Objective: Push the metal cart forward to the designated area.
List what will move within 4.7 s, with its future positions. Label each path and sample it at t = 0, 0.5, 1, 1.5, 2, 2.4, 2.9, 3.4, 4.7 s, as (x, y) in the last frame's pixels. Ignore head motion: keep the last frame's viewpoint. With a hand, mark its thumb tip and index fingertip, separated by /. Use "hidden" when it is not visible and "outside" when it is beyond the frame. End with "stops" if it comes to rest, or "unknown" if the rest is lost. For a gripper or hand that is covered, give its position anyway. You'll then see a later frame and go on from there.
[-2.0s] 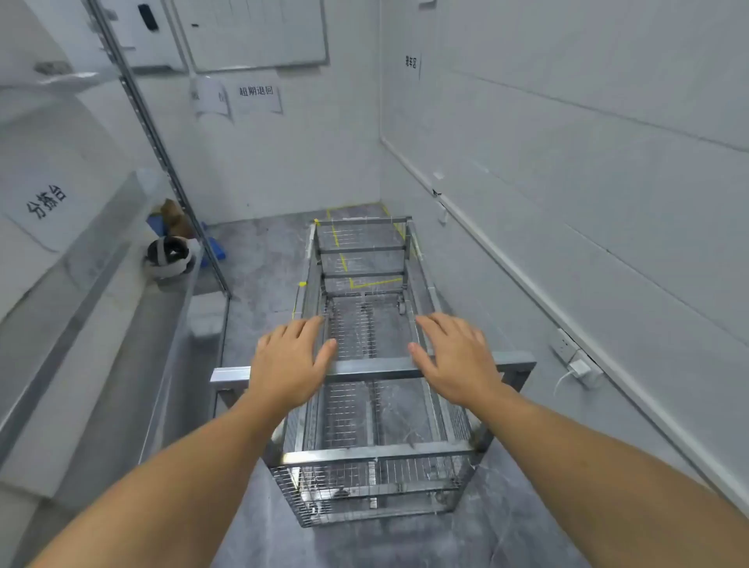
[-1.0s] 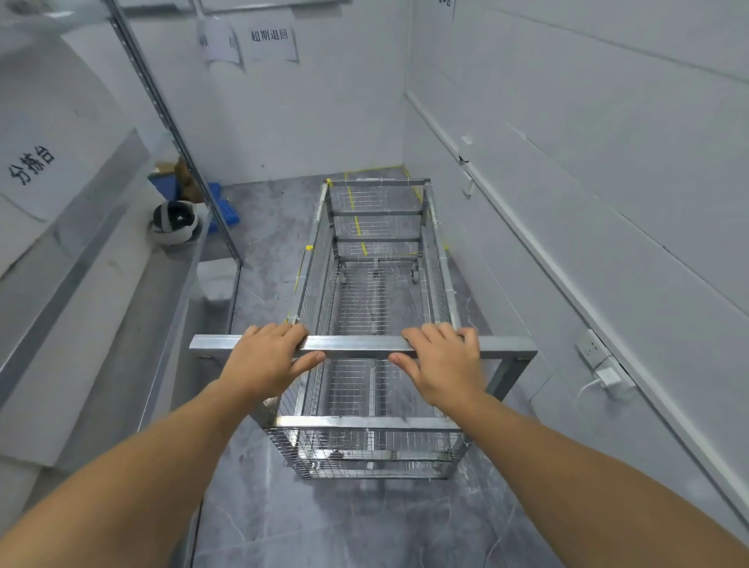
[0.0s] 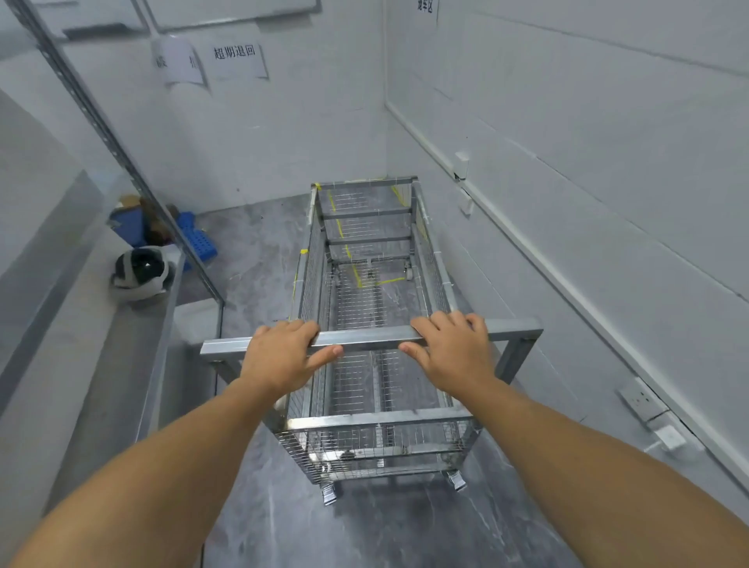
metal wire cage cart: (374, 321) (370, 244) (356, 195) (349, 158) (362, 129) (361, 114) (352, 102) (360, 96) (361, 99)
left hand: (340, 345)/(311, 348) (331, 266)/(309, 272) (331, 212)/(311, 217) (334, 170)/(319, 176) (349, 139)/(336, 146) (353, 123)/(340, 130) (344, 109)/(333, 118) (357, 104)/(344, 110) (349, 105)/(338, 112)
right hand: (404, 340)/(419, 333) (381, 266)/(395, 264) (372, 212)/(384, 213) (369, 171)/(380, 173) (379, 139)/(387, 142) (380, 124)/(387, 127) (369, 108)/(376, 112) (381, 104)/(386, 107) (380, 102)/(387, 106)

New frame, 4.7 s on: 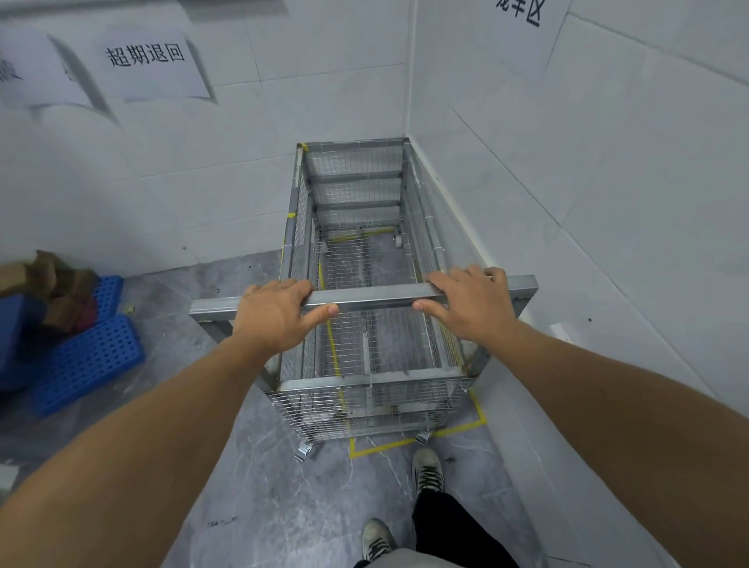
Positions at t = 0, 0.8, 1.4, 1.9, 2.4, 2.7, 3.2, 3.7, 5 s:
metal wire cage cart: (366, 285) (381, 282) (366, 288) (357, 287) (349, 290) (350, 288) (338, 287) (312, 286) (327, 284)
left hand: (335, 304)/(308, 306) (351, 300)/(323, 304) (324, 306)/(297, 305) (322, 308)/(297, 307) (320, 306)/(295, 305) (322, 306)/(296, 306) (319, 308)/(290, 307) (284, 311)/(258, 308) (284, 308)/(259, 307)
right hand: (416, 299)/(430, 285) (433, 293)/(448, 285) (406, 301)/(426, 294) (407, 302)/(428, 297) (404, 300)/(423, 294) (404, 300)/(426, 294) (377, 304)/(399, 297) (345, 307)/(376, 302) (342, 305)/(373, 300)

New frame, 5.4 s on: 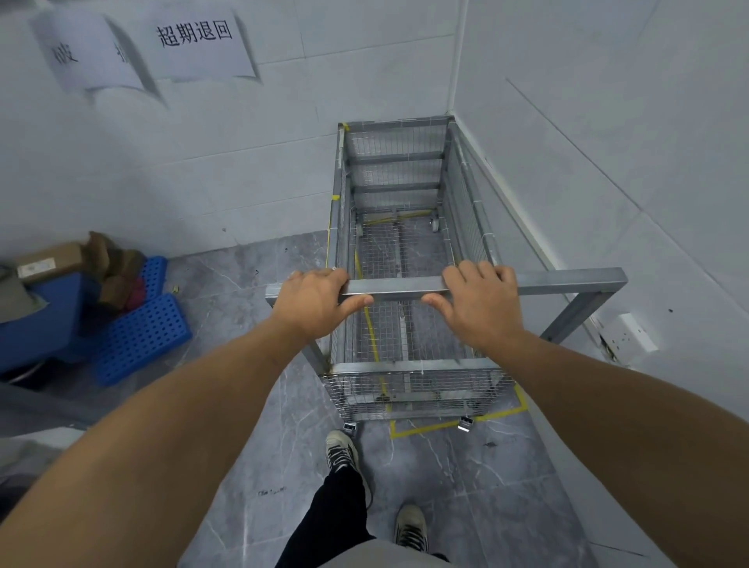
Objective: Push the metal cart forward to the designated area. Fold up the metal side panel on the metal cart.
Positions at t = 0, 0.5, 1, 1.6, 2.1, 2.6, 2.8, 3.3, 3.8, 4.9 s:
metal wire cage cart: (410, 269) (407, 271) (362, 271) (327, 252) (318, 237) (298, 227) (301, 224) (303, 217) (299, 204) (320, 212)
left hand: (369, 293)/(341, 293) (369, 294)/(342, 292) (342, 300)/(349, 284) (298, 300)/(312, 282) (293, 297)/(315, 278) (273, 307)/(307, 274) (277, 311)/(311, 278) (275, 307)/(315, 284) (277, 309)/(323, 277) (307, 315)/(355, 284)
right hand: (427, 292)/(454, 287) (428, 290)/(454, 285) (417, 286)/(448, 284) (384, 283)/(425, 268) (383, 272)/(418, 265) (342, 273)/(391, 269) (345, 273)/(402, 271) (350, 272)/(406, 286) (351, 258)/(408, 282) (404, 275)/(456, 292)

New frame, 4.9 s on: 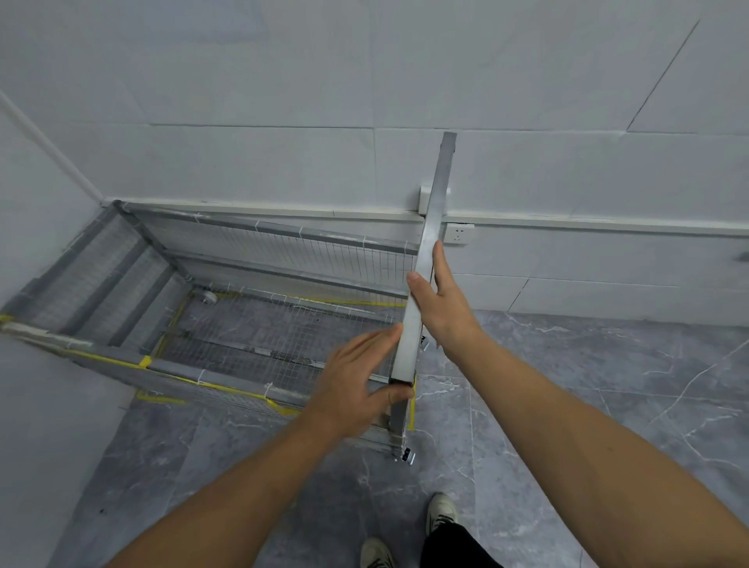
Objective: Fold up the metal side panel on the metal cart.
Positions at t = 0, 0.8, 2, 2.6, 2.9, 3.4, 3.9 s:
metal wire cage cart: (267, 334) (304, 286) (297, 280) (288, 269) (279, 268) (274, 272) (274, 260)
left hand: (415, 386)/(398, 320) (440, 308)/(418, 261) (439, 287)/(415, 243) (411, 278)/(391, 229) (413, 281)/(394, 236) (426, 282)/(400, 237) (418, 277)/(401, 234)
right hand: (411, 268)/(438, 239) (425, 219)/(443, 196) (423, 200)/(440, 181) (400, 192)/(419, 174) (400, 196)/(420, 176) (402, 199)/(420, 181) (407, 186)/(420, 166)

